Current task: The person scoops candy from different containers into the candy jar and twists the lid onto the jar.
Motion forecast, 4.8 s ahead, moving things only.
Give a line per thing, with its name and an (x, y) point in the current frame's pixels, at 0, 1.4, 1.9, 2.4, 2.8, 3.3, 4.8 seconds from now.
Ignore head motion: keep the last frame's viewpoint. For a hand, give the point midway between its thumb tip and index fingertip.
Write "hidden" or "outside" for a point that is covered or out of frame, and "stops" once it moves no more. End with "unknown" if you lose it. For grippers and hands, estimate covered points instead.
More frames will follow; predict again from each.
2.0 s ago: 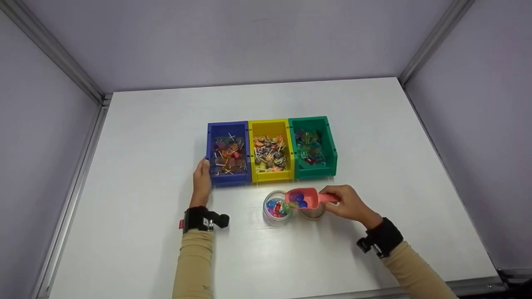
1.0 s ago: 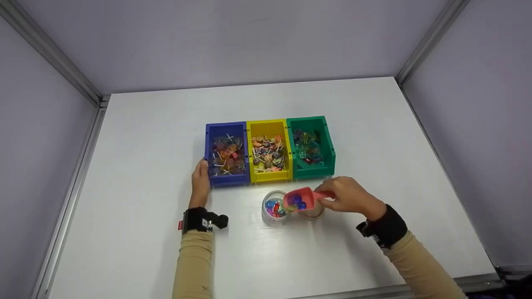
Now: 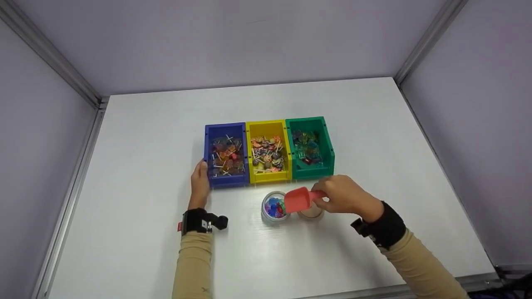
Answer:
red plastic scoop: (302, 199) (312, 179) (320, 168) (319, 164) (319, 161) (315, 160) (303, 163)
right hand: (314, 196) (325, 180) (332, 168) (331, 162) (329, 159) (322, 152) (306, 154)

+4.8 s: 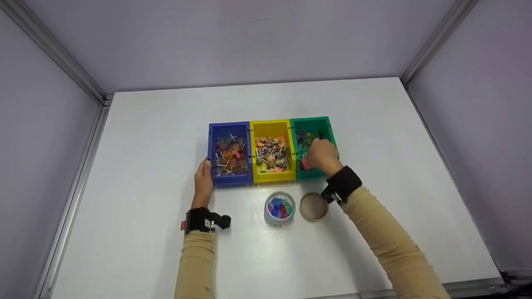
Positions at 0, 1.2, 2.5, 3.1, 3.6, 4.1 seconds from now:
red plastic scoop: (307, 164) (309, 155) (308, 150) (309, 148) (311, 149) (313, 150)

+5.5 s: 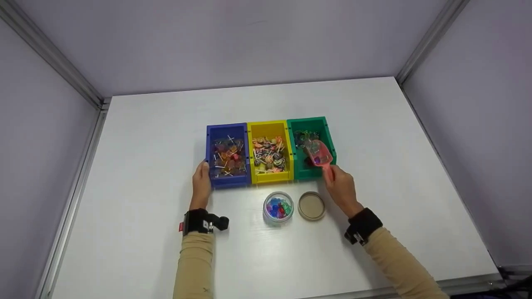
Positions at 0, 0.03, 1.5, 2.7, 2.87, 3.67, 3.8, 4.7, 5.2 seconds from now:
red plastic scoop: (321, 157) (321, 157) (310, 179) (305, 203) stops
right hand: (325, 169) (326, 169) (322, 187) (318, 204) (317, 203) (315, 201) stops

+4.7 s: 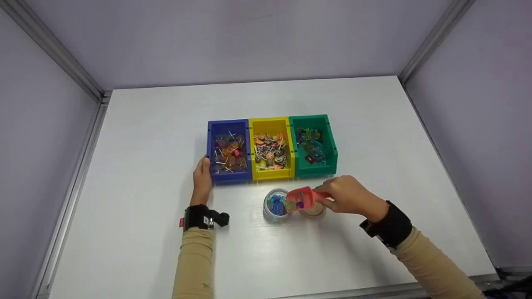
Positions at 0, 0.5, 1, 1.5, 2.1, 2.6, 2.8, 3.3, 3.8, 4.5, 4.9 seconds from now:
red plastic scoop: (304, 198) (305, 199) (307, 199) (314, 190) (326, 175) (325, 165) (325, 161) (323, 159) stops
right hand: (314, 197) (315, 196) (318, 197) (327, 188) (339, 175) (340, 165) (339, 160) (336, 155) (333, 147) (325, 148) (325, 148)

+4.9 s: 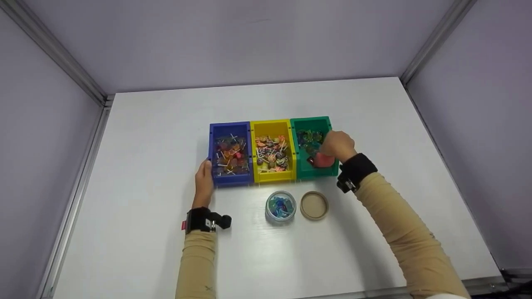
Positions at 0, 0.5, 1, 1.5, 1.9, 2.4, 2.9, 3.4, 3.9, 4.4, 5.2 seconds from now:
right hand: (326, 150) (325, 147) (326, 150) (324, 154) (322, 157) (321, 161) (322, 163) (326, 164) (323, 162) (322, 159) (323, 158)

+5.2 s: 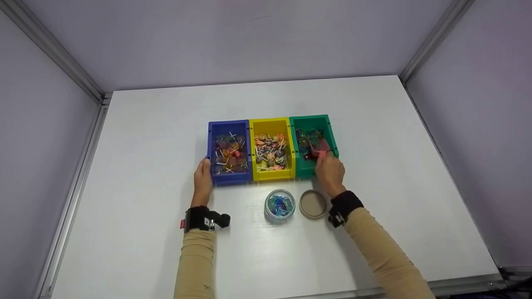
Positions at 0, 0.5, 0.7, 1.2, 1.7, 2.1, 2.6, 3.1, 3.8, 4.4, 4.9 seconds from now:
red plastic scoop: (320, 149) (320, 148) (320, 149) (321, 149) (322, 150) (324, 156) (319, 167) (308, 185) (303, 203) (305, 206) (306, 206)
left hand: (209, 157) (209, 157) (209, 157) (208, 157) (209, 157) (209, 158) (208, 157) (208, 157) (218, 161) (269, 193) (281, 199)
right hand: (323, 156) (324, 158) (324, 158) (325, 159) (329, 162) (331, 167) (329, 177) (321, 192) (317, 206) stops

